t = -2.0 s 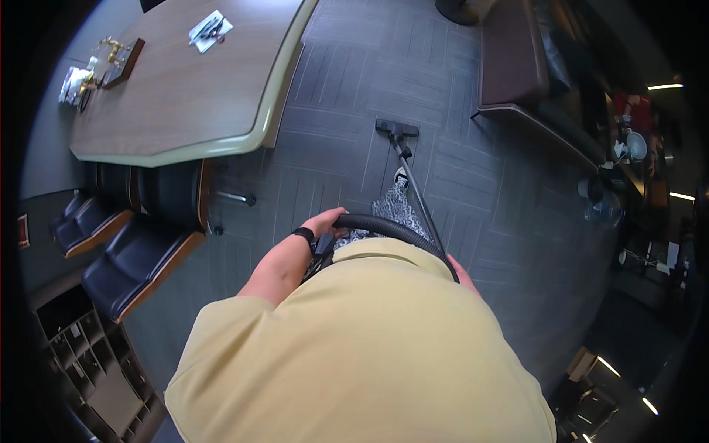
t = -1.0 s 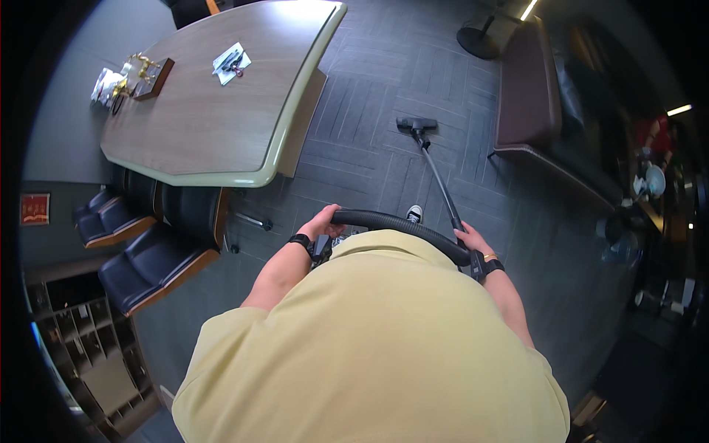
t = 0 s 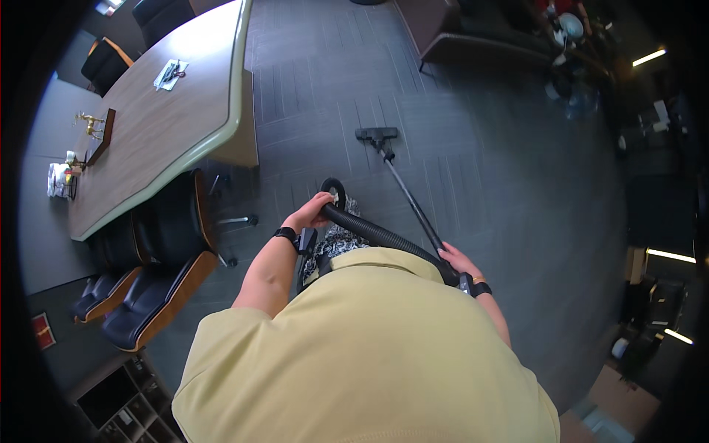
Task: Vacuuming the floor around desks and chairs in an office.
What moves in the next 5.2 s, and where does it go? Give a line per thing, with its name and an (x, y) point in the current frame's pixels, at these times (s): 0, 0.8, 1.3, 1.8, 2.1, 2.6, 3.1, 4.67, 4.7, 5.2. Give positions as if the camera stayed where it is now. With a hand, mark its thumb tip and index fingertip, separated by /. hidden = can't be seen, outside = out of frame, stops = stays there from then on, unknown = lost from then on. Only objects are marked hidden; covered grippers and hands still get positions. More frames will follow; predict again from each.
vacuum wand with floor head and black hose: (411, 199) (398, 277) (365, 320) (345, 353) (334, 366) (302, 378) (275, 390) (269, 392) (270, 391) (279, 386)
left hand: (334, 196)/(335, 199) (337, 280)/(334, 289) (305, 316)/(304, 320) (284, 342)/(284, 343) (274, 349)/(275, 346) (242, 356)/(243, 353) (221, 364)/(222, 361) (224, 366)/(224, 367) (224, 365)/(224, 366) (229, 355)/(229, 357)
right hand: (441, 250)/(443, 240) (411, 327)/(414, 317) (375, 361)/(381, 351) (348, 384)/(353, 374) (335, 392)/(341, 383) (303, 397)/(310, 389) (276, 409)/(284, 403) (265, 407)/(272, 402) (266, 406)/(273, 401) (272, 406)/(281, 401)

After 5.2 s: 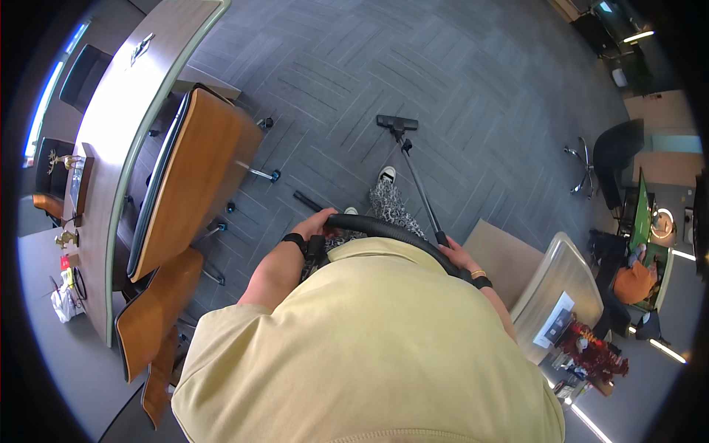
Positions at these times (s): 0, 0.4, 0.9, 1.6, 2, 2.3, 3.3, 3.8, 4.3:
vacuum wand with floor head and black hose: (422, 192) (433, 143) (440, 115) (425, 60) (416, 40) (412, 28) outside outside outside
left hand: (337, 211)/(339, 219) (343, 167)/(345, 178) (351, 123)/(351, 132) (342, 79)/(343, 86) (329, 60)/(333, 67) (328, 52)/(330, 58) outside/(327, 3) outside outside
right hand: (439, 246)/(442, 235) (449, 193)/(450, 186) (453, 161)/(455, 153) (446, 102)/(448, 95) (435, 77)/(437, 75) (430, 60)/(433, 61) (421, 7)/(424, 10) outside outside

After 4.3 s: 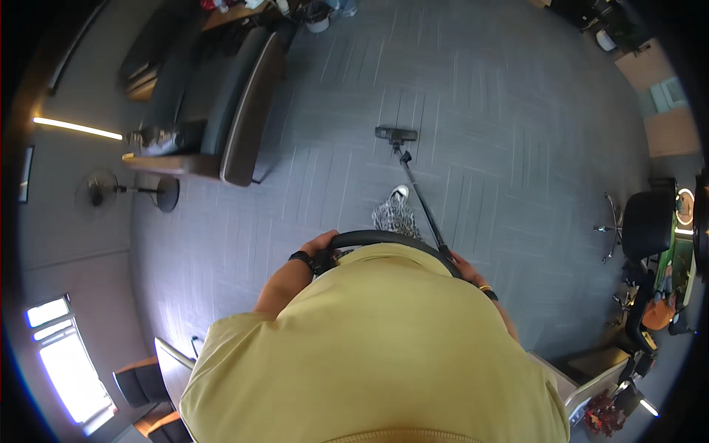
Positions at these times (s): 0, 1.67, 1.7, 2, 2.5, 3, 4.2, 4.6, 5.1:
vacuum wand with floor head and black hose: (424, 205) (419, 54) (419, 50) (426, 28) (426, 9) outside outside outside outside
left hand: (339, 231)/(340, 240) (342, 61)/(342, 69) (343, 59)/(342, 67) (349, 36)/(350, 42) (354, 14)/(356, 18) outside outside outside outside
right hand: (446, 258)/(444, 251) (435, 90)/(437, 96) (435, 87)/(437, 93) (441, 55)/(443, 61) (439, 27)/(441, 34) (434, 10)/(436, 17) outside outside outside

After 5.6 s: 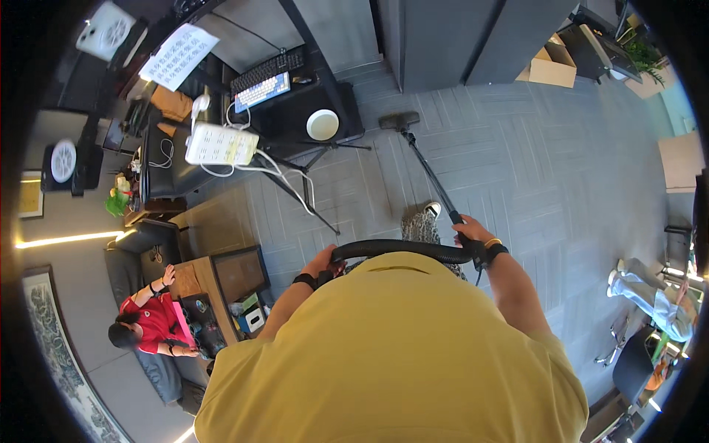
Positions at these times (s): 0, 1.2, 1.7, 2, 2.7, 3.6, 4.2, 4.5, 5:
vacuum wand with floor head and black hose: (432, 177) (451, 241) (478, 198) (501, 183) (506, 166) (543, 136) (587, 148) (569, 148) (559, 140)
left hand: (335, 245)/(342, 256) (385, 230)/(379, 239) (408, 190)/(402, 200) (445, 160)/(440, 170) (478, 126)/(472, 128) (506, 91)/(501, 93) (550, 84)/(546, 85) (551, 91)/(547, 91) (554, 96)/(552, 93)
right hand: (454, 225)/(455, 219) (449, 313)/(452, 304) (477, 270)/(483, 259) (495, 247)/(498, 240) (482, 232)/(484, 231) (518, 183)/(516, 184) (576, 180)/(572, 185) (550, 177)/(545, 183) (514, 112)/(512, 124)

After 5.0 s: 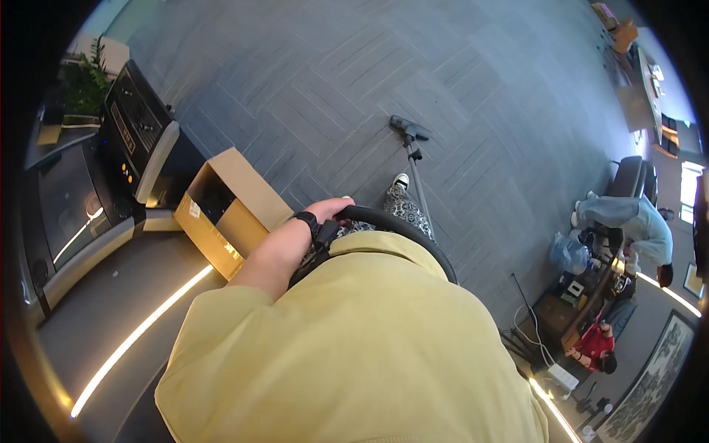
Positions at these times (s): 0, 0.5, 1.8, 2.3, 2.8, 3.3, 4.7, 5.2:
vacuum wand with floor head and black hose: (421, 192) (433, 162) (470, 54) (482, 26) (513, 11) (519, 1) outside outside
left hand: (354, 205)/(352, 210) (342, 175)/(341, 184) (400, 22)/(399, 27) (409, 3)/(408, 6) outside outside outside outside
right hand: (446, 276)/(446, 263) (449, 232)/(450, 219) (475, 96)/(474, 102) (492, 59)/(486, 65) (520, 32)/(515, 38) (526, 16)/(522, 21) outside outside

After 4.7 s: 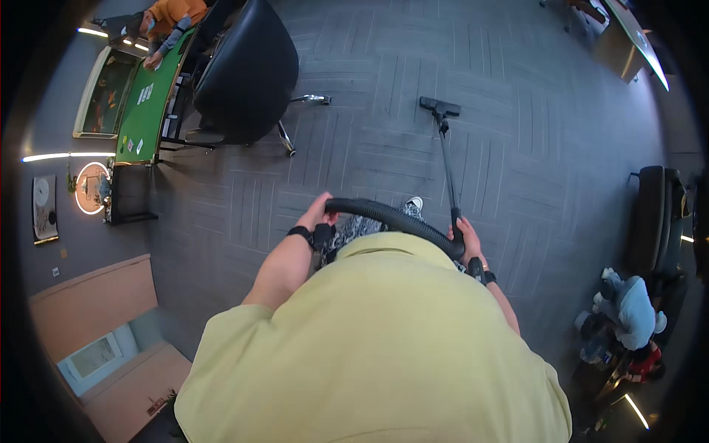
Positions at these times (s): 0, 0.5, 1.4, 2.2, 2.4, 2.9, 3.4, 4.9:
vacuum wand with floor head and black hose: (449, 174) (460, 134) (467, 41) (488, 6) outside outside outside outside
left hand: (331, 195)/(336, 204) (355, 148)/(356, 157) (367, 55)/(371, 63) (411, 1)/(413, 6) outside outside outside outside
right hand: (459, 220)/(460, 215) (475, 187)/(475, 185) (482, 70)/(480, 74) (503, 29)/(501, 35) (502, 15)/(501, 24) outside outside outside

